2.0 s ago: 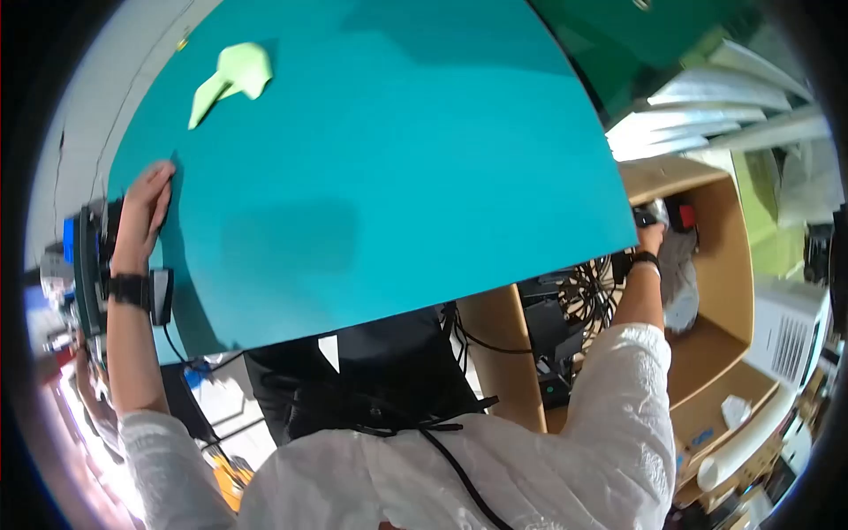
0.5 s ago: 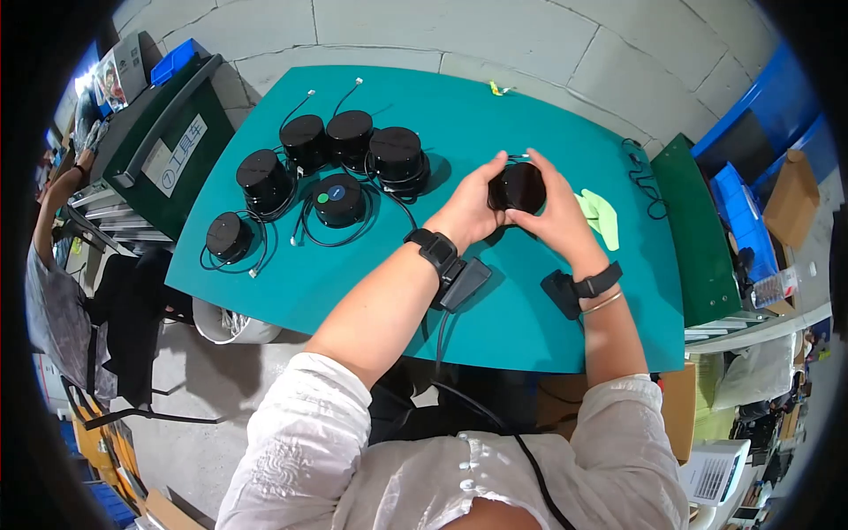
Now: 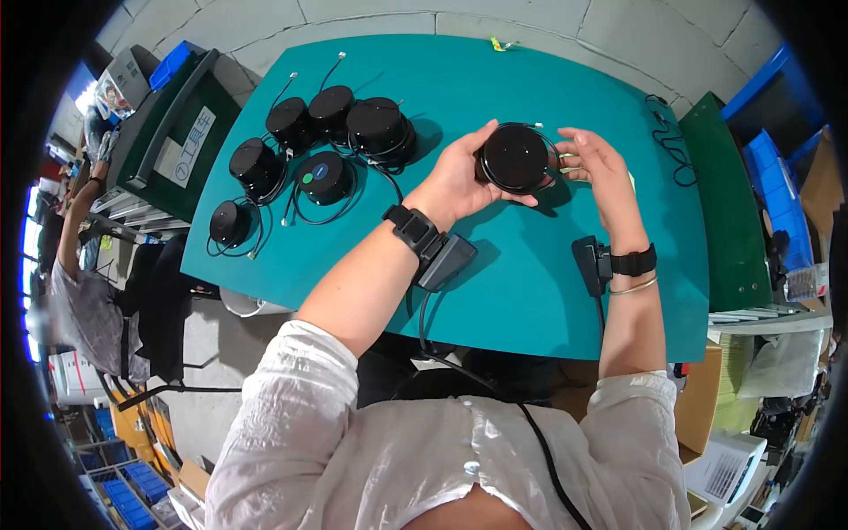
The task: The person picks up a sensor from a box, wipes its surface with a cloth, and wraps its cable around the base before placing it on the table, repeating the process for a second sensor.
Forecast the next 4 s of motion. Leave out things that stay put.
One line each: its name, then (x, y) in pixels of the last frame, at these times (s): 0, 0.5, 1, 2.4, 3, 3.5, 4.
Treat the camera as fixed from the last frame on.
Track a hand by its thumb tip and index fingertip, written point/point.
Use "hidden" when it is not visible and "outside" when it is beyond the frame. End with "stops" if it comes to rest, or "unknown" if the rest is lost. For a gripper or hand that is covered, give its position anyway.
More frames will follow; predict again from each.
black round sensor with cable: (514, 158) (523, 174) (520, 171) (502, 184) (502, 174) (511, 183) (500, 140)
light green cloth: (570, 162) (570, 162) (570, 162) (525, 145) (524, 142) (534, 159) (595, 174)
left hand: (490, 120)/(533, 136) (502, 132)/(537, 149) (502, 131)/(539, 144) (495, 134)/(529, 154) (489, 128)/(525, 145) (500, 136)/(533, 154) (463, 115)/(518, 122)
right hand: (579, 134)/(561, 133) (554, 158)/(547, 147) (557, 156)/(553, 144) (507, 190)/(492, 143) (519, 173)/(508, 132) (522, 177)/(504, 139) (632, 158)/(640, 136)

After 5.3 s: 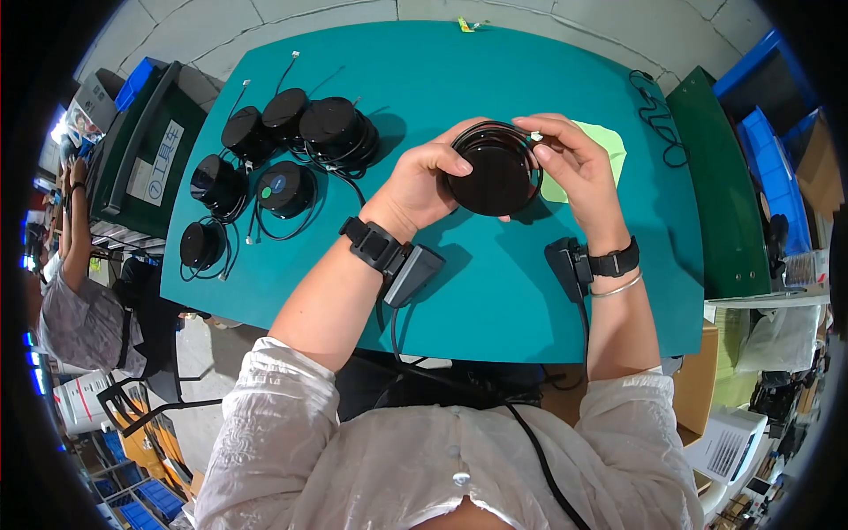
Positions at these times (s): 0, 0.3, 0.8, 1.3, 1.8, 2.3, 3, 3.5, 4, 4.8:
black round sensor with cable: (493, 170) (490, 169) (490, 162) (488, 154) (490, 160) (484, 154) (483, 139) (463, 132) (464, 136) (473, 137)
left hand: (460, 161)/(505, 131) (459, 159)/(505, 131) (465, 119)/(514, 133) (447, 107)/(515, 134) (453, 111)/(518, 142) (450, 109)/(512, 135) (459, 113)/(482, 121) (428, 99)/(471, 110) (433, 103)/(475, 105) (435, 101)/(476, 104)
right hand: (535, 149)/(520, 124) (529, 156)/(518, 128) (535, 145)/(533, 133) (549, 135)/(548, 134) (528, 154)/(545, 153) (537, 143)/(543, 140) (570, 125)/(555, 114) (519, 169)/(510, 155) (513, 181)/(503, 171) (513, 179)/(506, 166)

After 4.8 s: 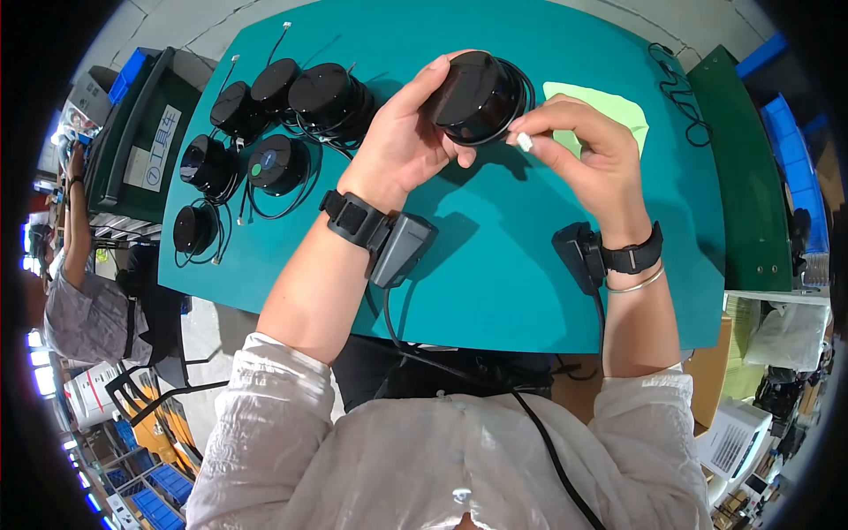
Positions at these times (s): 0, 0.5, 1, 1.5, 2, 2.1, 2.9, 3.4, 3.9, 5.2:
black round sensor with cable: (477, 98) (485, 108) (497, 100) (507, 90) (493, 85) (480, 89) (412, 71) (255, 156) (265, 152) (267, 152)
left hand: (433, 59)/(481, 63) (450, 65)/(490, 71) (454, 69)/(494, 57) (497, 126)/(492, 54) (502, 112)/(481, 36) (483, 86)/(476, 65) (394, 62)/(407, 33) (228, 138)/(237, 137) (243, 136)/(253, 141) (490, 96)/(499, 100)
right hand: (524, 145)/(516, 130) (572, 107)/(555, 95) (582, 109)/(566, 110) (557, 89)/(549, 116) (518, 129)/(536, 111) (516, 137)/(527, 115) (546, 94)/(524, 94) (546, 96)/(523, 104) (543, 99)/(524, 110) (563, 96)/(542, 102)

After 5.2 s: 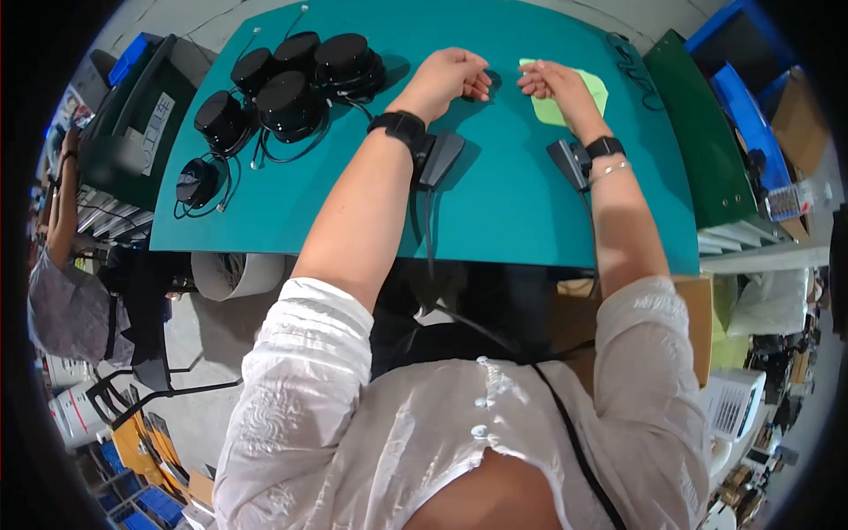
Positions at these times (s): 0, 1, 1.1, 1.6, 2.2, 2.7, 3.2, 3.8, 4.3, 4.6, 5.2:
black round sensor with cable: hidden (651, 304) (651, 304) (641, 297) (662, 309) (768, 299) (510, 73) (486, 65) (487, 66) (484, 69) (465, 81)
light green cloth: (570, 94) (570, 94) (570, 94) (570, 94) (570, 94) (570, 94) (570, 94) (570, 94) (563, 95) (556, 62) (491, 68)
left hand: (482, 61)/(487, 67) (452, 52)/(457, 51) (445, 51)/(450, 50) (429, 48)/(427, 45) (430, 47)/(430, 44) (478, 63)/(484, 59) (477, 29)/(532, 67) (472, 34)/(520, 46) (474, 37)/(521, 45) (464, 40)/(512, 49) (461, 45)/(492, 53)
right hand: (538, 63)/(521, 71) (695, 329)/(692, 327) (674, 323)/(672, 324) (631, 294)/(644, 304) (655, 305)/(665, 314) (762, 296)/(777, 292) (508, 104)/(503, 45) (577, 64)/(599, 45) (590, 100)/(599, 101) (582, 49)/(576, 53) (486, 98)/(483, 41)

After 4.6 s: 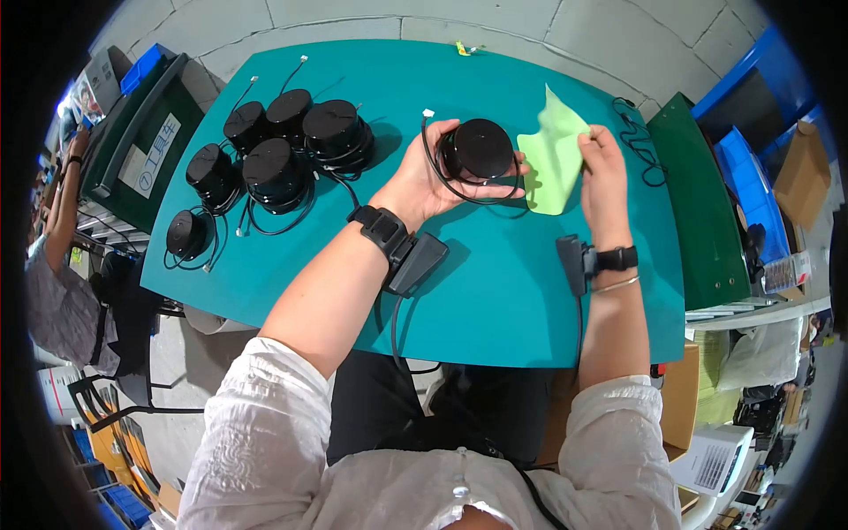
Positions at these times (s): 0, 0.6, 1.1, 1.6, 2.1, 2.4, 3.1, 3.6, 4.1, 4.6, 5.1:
black round sensor with cable: (477, 151) (458, 161) (467, 157) (476, 152) (483, 153) (490, 163) (506, 189) (507, 193) (473, 159) (464, 151) (463, 150)
light green cloth: (553, 152) (479, 165) (476, 161) (540, 159) (517, 143) (464, 145) (510, 152) (515, 156) (499, 147) (460, 180) (499, 177)
left hand: (457, 121)/(508, 133) (454, 124)/(486, 135) (456, 126)/(495, 144) (457, 119)/(513, 136) (457, 124)/(501, 134) (458, 120)/(495, 130) (503, 150)/(535, 158) (497, 158)/(528, 165) (449, 142)/(490, 141) (441, 135)/(481, 137) (450, 123)/(484, 133)
right hand: (583, 133)/(577, 138) (472, 196)/(475, 128) (466, 206)/(443, 160) (563, 138)/(546, 142) (538, 148)/(511, 145) (483, 185)/(457, 158) (512, 157)/(512, 150) (525, 146)/(512, 154) (515, 151)/(501, 131) (475, 191)/(461, 175) (511, 152)/(492, 143)

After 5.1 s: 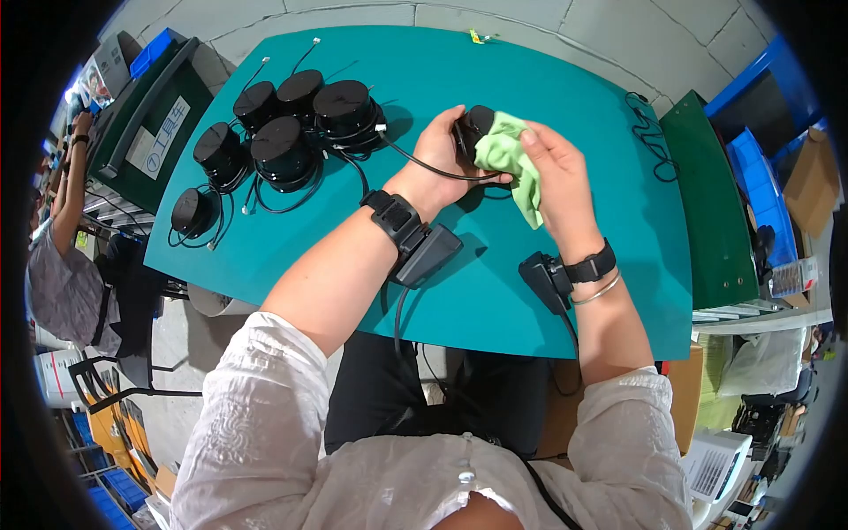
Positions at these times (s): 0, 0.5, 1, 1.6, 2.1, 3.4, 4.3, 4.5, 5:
black round sensor with cable: (474, 134) (479, 139) (492, 155) (508, 177) (471, 154) (500, 155) (563, 124) (548, 127) (539, 132)
light green cloth: (510, 159) (520, 127) (478, 155) (518, 143) (495, 144) (548, 194) stops
left hand: (462, 105)/(496, 116) (460, 110)/(501, 122) (467, 114)/(508, 126) (502, 136)/(541, 165) (467, 112)/(507, 123) (469, 99)/(525, 130) (520, 138)/(538, 154) (497, 119)/(508, 129) (492, 112)/(503, 103)
right hand: (524, 134)/(504, 126) (547, 129)/(518, 115) (480, 181)/(453, 146) (530, 138)/(508, 143) (523, 148)/(505, 123) (495, 189)/(511, 103) (544, 134)/(586, 102) (529, 142)/(567, 101) (518, 151)/(558, 106)

